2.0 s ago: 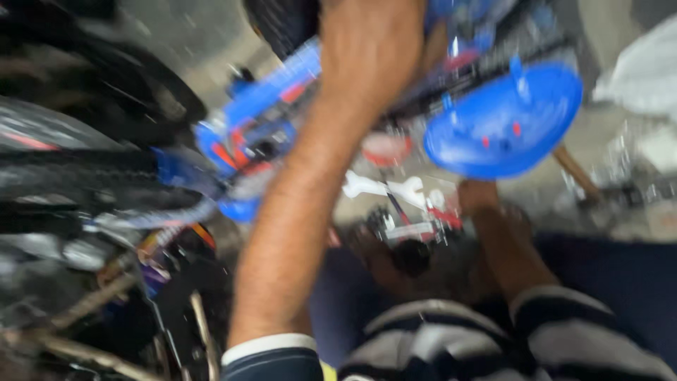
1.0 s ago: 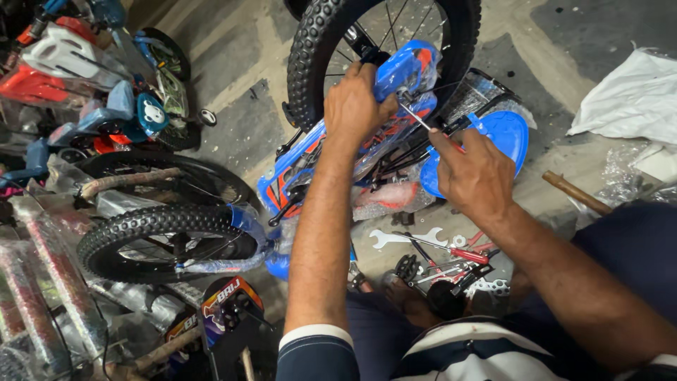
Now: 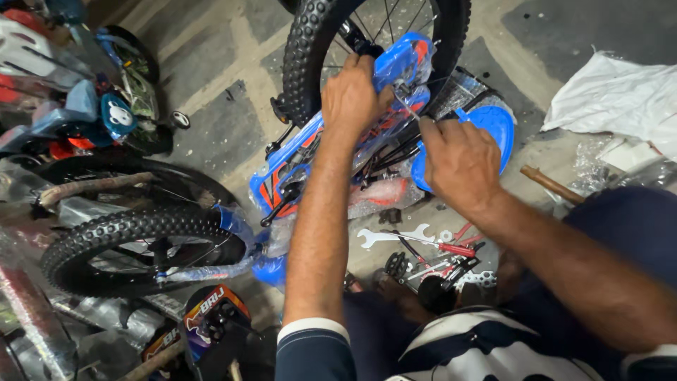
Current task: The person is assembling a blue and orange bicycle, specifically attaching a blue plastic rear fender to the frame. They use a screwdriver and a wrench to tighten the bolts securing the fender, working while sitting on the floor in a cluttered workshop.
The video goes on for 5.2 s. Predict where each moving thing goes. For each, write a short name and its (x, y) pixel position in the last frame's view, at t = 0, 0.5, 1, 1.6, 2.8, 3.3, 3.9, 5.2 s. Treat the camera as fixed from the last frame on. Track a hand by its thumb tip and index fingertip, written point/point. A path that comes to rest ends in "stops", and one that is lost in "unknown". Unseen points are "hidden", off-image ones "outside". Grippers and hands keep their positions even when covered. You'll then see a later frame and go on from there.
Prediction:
red-handled screwdriver: (417, 117) (429, 127) (422, 128) (419, 111) (426, 127) (426, 121) (424, 122) (449, 246)
left hand: (388, 89)/(369, 66) (383, 99)/(365, 70) (382, 97)/(364, 63) (382, 97)/(362, 68) (382, 77)/(364, 74) (382, 76)/(364, 69) (379, 72)/(360, 66) unknown
right hand: (431, 143)/(425, 119) (433, 129)/(426, 121) (424, 135)/(422, 124) (426, 138)/(426, 124) (425, 139)/(422, 121) (426, 134)/(423, 116) (421, 131)/(416, 116) (469, 250)/(453, 242)

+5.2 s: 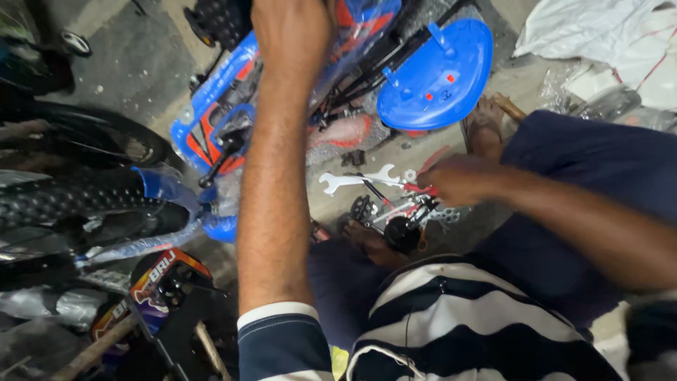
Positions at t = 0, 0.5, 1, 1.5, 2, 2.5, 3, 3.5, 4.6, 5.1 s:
red-handled screwdriver: (421, 189) (387, 188) (452, 193) stops
blue and orange bicycle: hidden (320, 76) (284, 90) (246, 104) (247, 105) (254, 102) (318, 78) hidden (300, 102) (286, 113)
right hand: (445, 195)/(427, 188) (405, 200)/(397, 196) (454, 92)/(449, 84) (432, 122)/(428, 120) (429, 107)/(419, 102) (392, 33)/(383, 35) (399, 35)/(388, 35) (473, 10)/(470, 4) (485, 15)/(486, 49) (487, 5)/(493, 40)

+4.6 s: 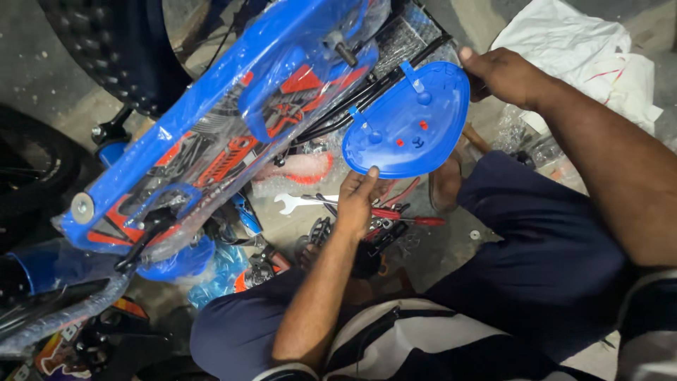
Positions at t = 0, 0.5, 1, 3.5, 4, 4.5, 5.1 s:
blue and orange bicycle: (249, 143) (233, 148) (227, 141) hidden hidden (287, 158) (260, 162)
left hand: (373, 170)/(379, 164) (352, 171)/(368, 158) (326, 177)/(364, 167) unknown

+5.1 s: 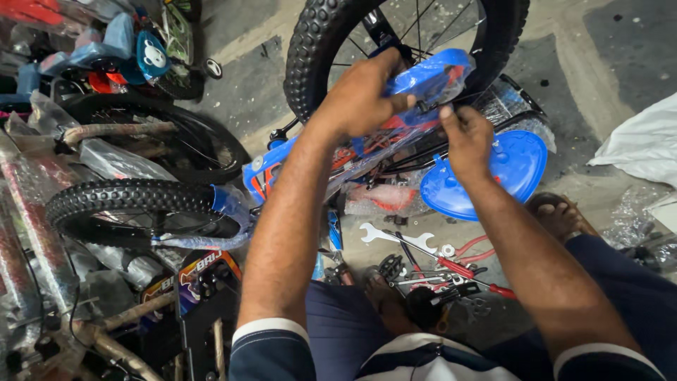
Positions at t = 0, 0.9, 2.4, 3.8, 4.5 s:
left hand: (411, 102)/(398, 74) (401, 102)/(393, 64) (401, 95)/(397, 54) (406, 81)/(403, 40) (412, 84)/(409, 44)
right hand: (443, 107)/(442, 122) (424, 120)/(434, 122) (402, 129)/(422, 93) (375, 158)/(410, 97) (403, 141)/(425, 99)

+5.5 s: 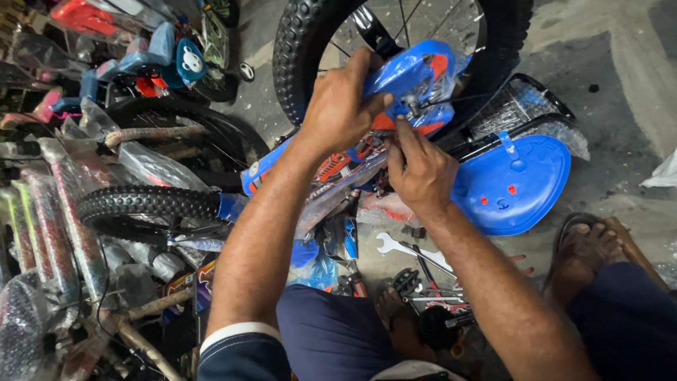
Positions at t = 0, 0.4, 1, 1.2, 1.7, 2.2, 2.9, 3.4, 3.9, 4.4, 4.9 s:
left hand: (390, 97)/(375, 64) (390, 102)/(378, 71) (390, 112)/(372, 85) (387, 117)/(377, 90) (387, 115)/(374, 83) (385, 116)/(377, 85) (387, 122)/(385, 96) (391, 120)/(386, 97) (392, 119)/(387, 94) (392, 118)/(387, 94) (398, 115)/(388, 86)
right hand: (392, 140)/(400, 116) (391, 142)/(400, 117) (392, 142)/(396, 121) (393, 144)/(398, 122) (391, 147)/(398, 120) (389, 148)/(396, 123) (387, 152)/(398, 126) stops

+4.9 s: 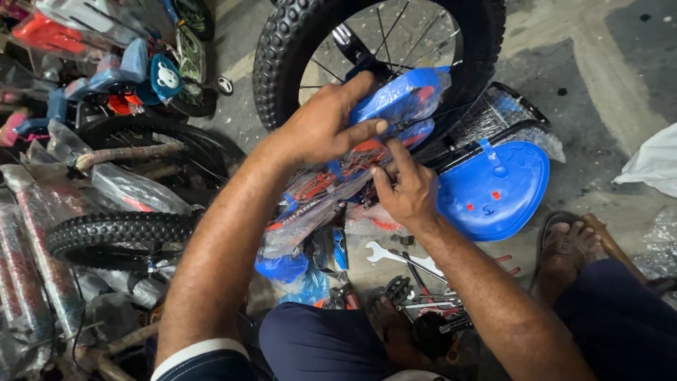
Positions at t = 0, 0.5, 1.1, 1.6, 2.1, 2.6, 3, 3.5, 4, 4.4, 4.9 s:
blue and orange bicycle: (317, 186) (321, 184) (319, 186) (318, 185) (317, 187) (325, 191) (320, 191) (318, 187) (329, 186) (328, 183) (331, 178)
left hand: (383, 128)/(372, 100) (377, 131)/(362, 97) (378, 131)/(374, 101) (376, 135)/(378, 104) (383, 139)/(370, 100) (375, 139)/(369, 99) (376, 157)/(371, 102) (371, 148)/(363, 104) (392, 140)/(371, 101) (373, 123)/(359, 92) (373, 113)/(361, 82)
right hand: (374, 168)/(389, 136) (375, 165)/(387, 135) (375, 167)/(390, 137) (373, 167)/(390, 137) (373, 170)/(389, 134) (376, 170)/(387, 139) (382, 170)/(387, 141) (375, 167)/(385, 139) (396, 138)/(406, 129) (391, 139)/(397, 130) (395, 138)/(403, 128)

